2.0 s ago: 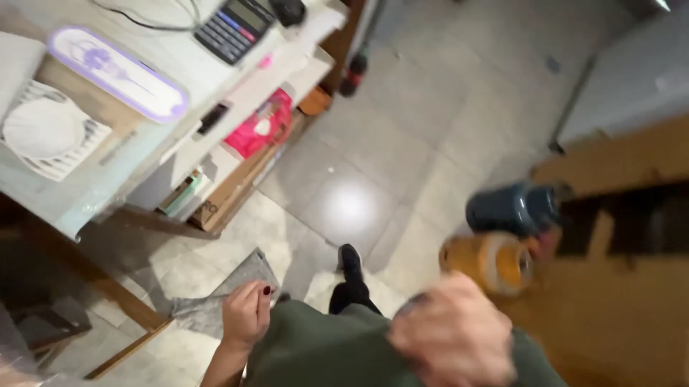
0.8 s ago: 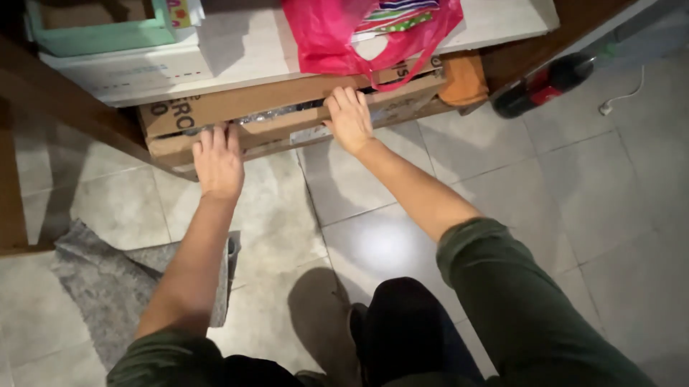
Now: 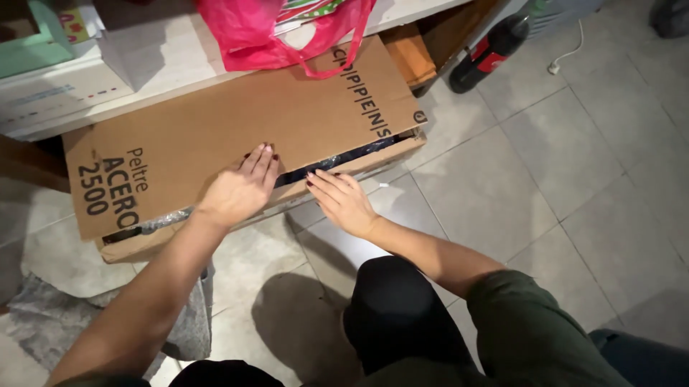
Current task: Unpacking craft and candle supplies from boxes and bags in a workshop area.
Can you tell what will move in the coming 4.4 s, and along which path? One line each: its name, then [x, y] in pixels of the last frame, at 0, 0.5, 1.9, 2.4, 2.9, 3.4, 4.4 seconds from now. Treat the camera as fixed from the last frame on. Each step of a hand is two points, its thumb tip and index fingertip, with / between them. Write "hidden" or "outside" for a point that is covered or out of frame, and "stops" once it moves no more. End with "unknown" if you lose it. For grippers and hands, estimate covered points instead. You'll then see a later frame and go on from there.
flat cardboard Coppens box: [242, 145] [245, 132] [245, 137] [236, 143] [218, 145] [235, 154] [257, 174]
large bubble wrap sheet: [156, 224] [156, 224] [156, 224] [156, 224] [221, 261] [279, 226] [460, 275]
left hand: [264, 182]/[270, 158] [267, 176]/[272, 151] [272, 188]/[280, 160] [269, 192]/[279, 161] [249, 197]/[265, 158] [268, 198]/[284, 163] [305, 237]/[317, 209]
right hand: [321, 202]/[310, 184] [329, 157]/[348, 113] [345, 211]/[356, 191] [246, 215]/[235, 193] [240, 208]/[224, 192] [293, 157]/[284, 144] [431, 244]/[414, 223]

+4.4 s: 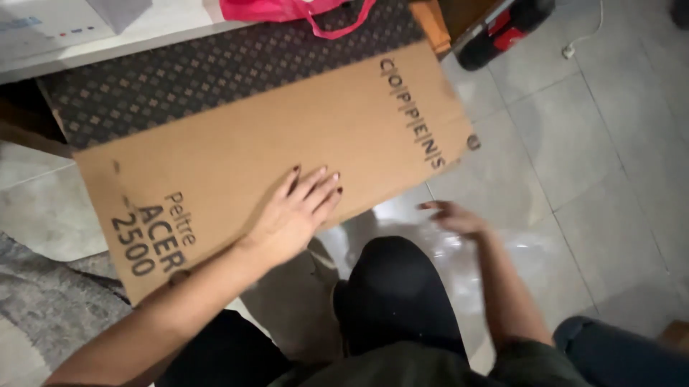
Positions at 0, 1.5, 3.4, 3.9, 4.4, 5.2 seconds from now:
flat cardboard Coppens box: [264, 151] [175, 208] stops
large bubble wrap sheet: [474, 258] [216, 143] outside hidden hidden hidden
left hand: [320, 217]/[334, 188] [250, 145]/[255, 119] unknown
right hand: [440, 226]/[423, 205] outside unknown

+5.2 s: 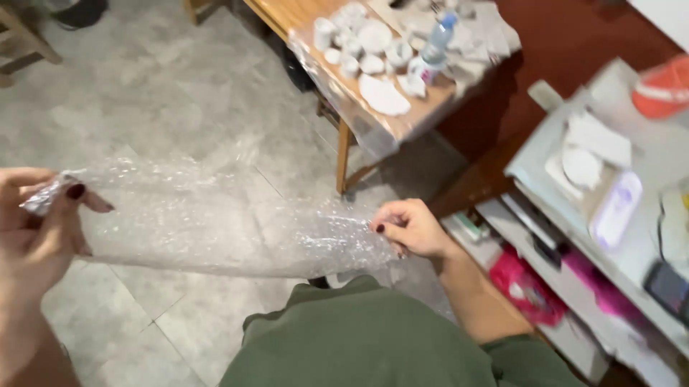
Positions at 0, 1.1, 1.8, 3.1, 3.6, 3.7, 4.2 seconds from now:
large bubble wrap sheet: [237, 226] outside outside outside outside outside outside
left hand: [65, 190]/[62, 176] outside outside outside outside outside outside
right hand: [379, 227]/[377, 232] outside outside outside outside outside outside

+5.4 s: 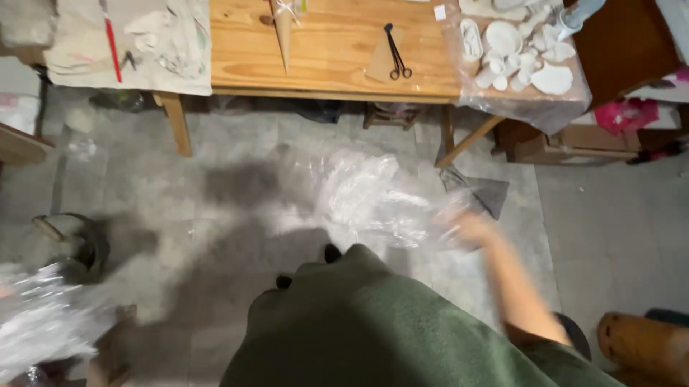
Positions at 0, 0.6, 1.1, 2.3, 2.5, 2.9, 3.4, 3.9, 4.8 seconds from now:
large bubble wrap sheet: [371, 199] [424, 224] [406, 54] hidden hidden hidden hidden hidden hidden
smaller bubble wrap piece: hidden [251, 241] [237, 190] outside outside outside outside outside outside
right hand: [457, 221]/[458, 217] [471, 217]/[458, 204] [453, 8]/outside outside outside outside outside outside outside

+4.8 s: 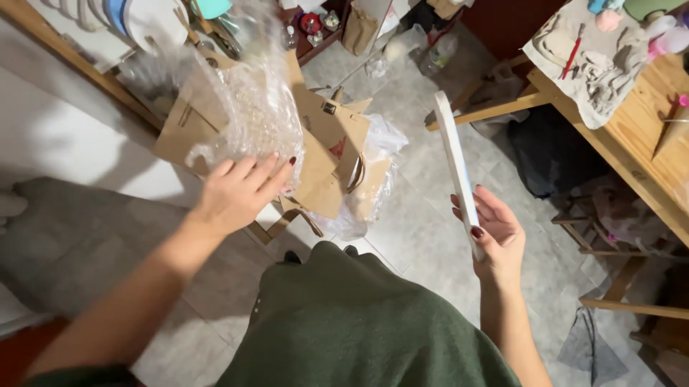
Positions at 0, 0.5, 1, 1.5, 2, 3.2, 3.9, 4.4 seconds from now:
smaller bubble wrap piece: [248, 108] [291, 129] [352, 175] [279, 177] [260, 147] [299, 146] [297, 132] [247, 124]
blue and white oblong incense holder: [459, 172] [399, 143] [468, 116] [362, 93] [274, 118] [305, 141] [299, 128] [286, 131]
left hand: [277, 181]/[291, 160] [233, 113]/[207, 54] [359, 141]/[360, 135] [238, 82]/[229, 75] [214, 82]/[208, 84] [271, 137]/[287, 128] [280, 153]/[277, 112] [175, 142]/[165, 134]
right hand: [476, 228]/[478, 188] [425, 205]/[430, 167] [474, 194]/[454, 152] [393, 181]/[413, 128] [312, 162]/[313, 121] [377, 168]/[381, 160] [339, 124]/[344, 117] [325, 157]/[333, 128]

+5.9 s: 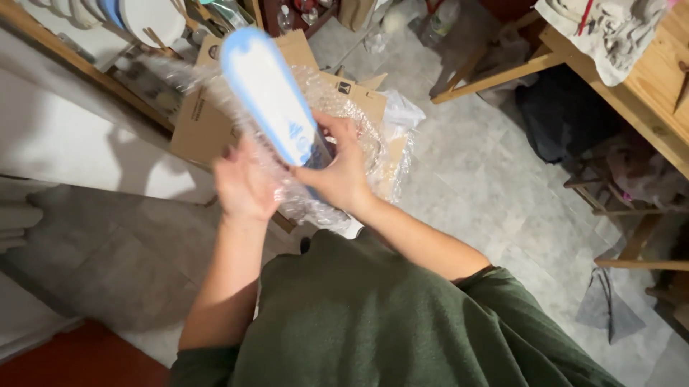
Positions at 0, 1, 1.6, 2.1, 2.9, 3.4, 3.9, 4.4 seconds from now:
smaller bubble wrap piece: [307, 151] [336, 129] [328, 135] [324, 135] [310, 118] [309, 116] [317, 112] [326, 123]
blue and white oblong incense holder: [278, 108] [310, 151] [299, 168] [293, 161] [300, 152] [304, 153] [311, 152] [300, 145]
left hand: [262, 154]/[275, 106] [221, 141]/[232, 108] [255, 155]/[251, 139] [251, 149]/[246, 137] [262, 180]/[267, 150] [290, 146]/[290, 142] [287, 134]/[288, 121] [285, 163]/[294, 142]
right hand: [292, 166]/[311, 110] [365, 158]/[387, 97] [381, 134]/[365, 138] [330, 181]/[328, 147] [339, 172]/[321, 128] [336, 161]/[333, 137] [320, 169]/[307, 148] [321, 163]/[311, 145]

